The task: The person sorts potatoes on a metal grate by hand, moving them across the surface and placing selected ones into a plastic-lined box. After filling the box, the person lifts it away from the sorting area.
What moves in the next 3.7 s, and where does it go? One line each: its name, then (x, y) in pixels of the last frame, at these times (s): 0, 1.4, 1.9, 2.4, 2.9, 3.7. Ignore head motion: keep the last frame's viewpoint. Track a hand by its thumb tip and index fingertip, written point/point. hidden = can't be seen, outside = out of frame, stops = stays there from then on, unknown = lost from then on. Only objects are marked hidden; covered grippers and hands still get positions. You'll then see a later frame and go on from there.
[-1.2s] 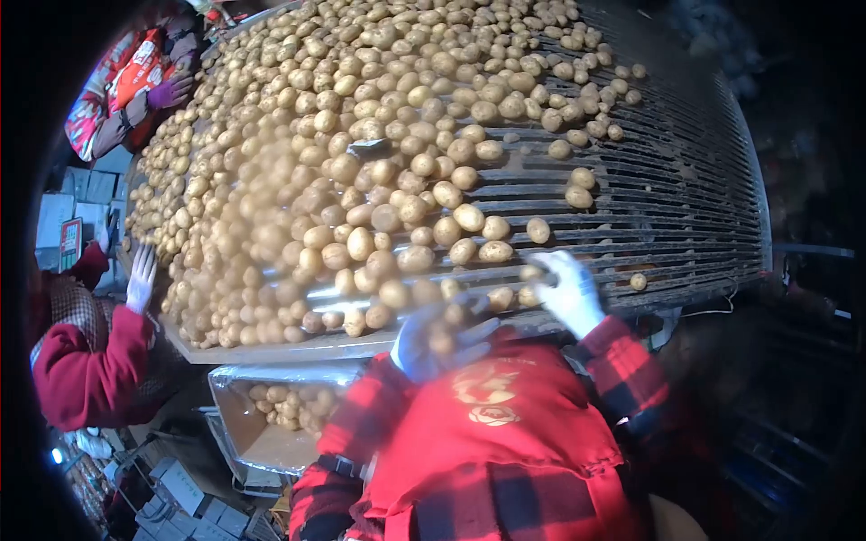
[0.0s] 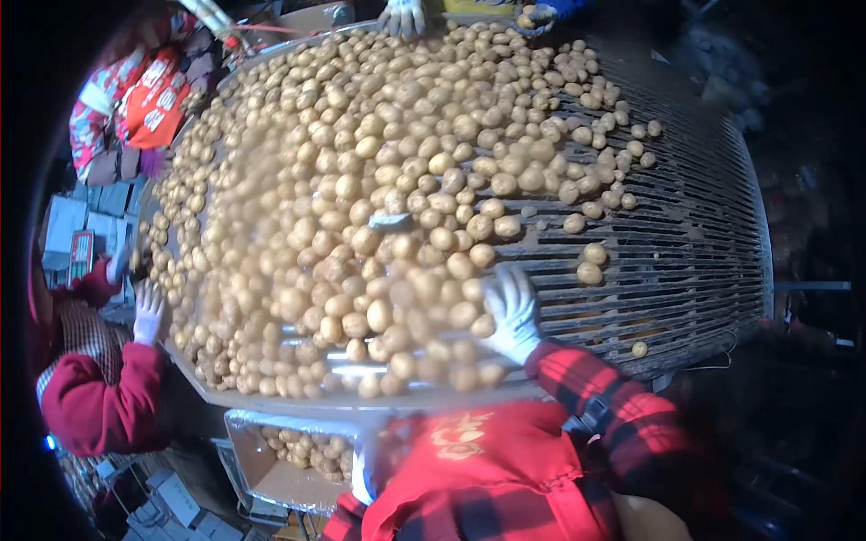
handful of potatoes: (391, 445) (403, 424) (410, 418) (413, 411) (420, 407) (411, 417)
left hand: (371, 433)/(390, 408) (372, 406)/(397, 386) (377, 403)/(404, 385) (388, 384)/(404, 378) (368, 375)/(385, 370) (379, 410)/(400, 381)
right hand: (476, 334)/(482, 283) (575, 183)/(582, 168) (496, 217)/(491, 192) (500, 273)/(500, 245) (598, 171)/(605, 154) (435, 407)/(404, 388)

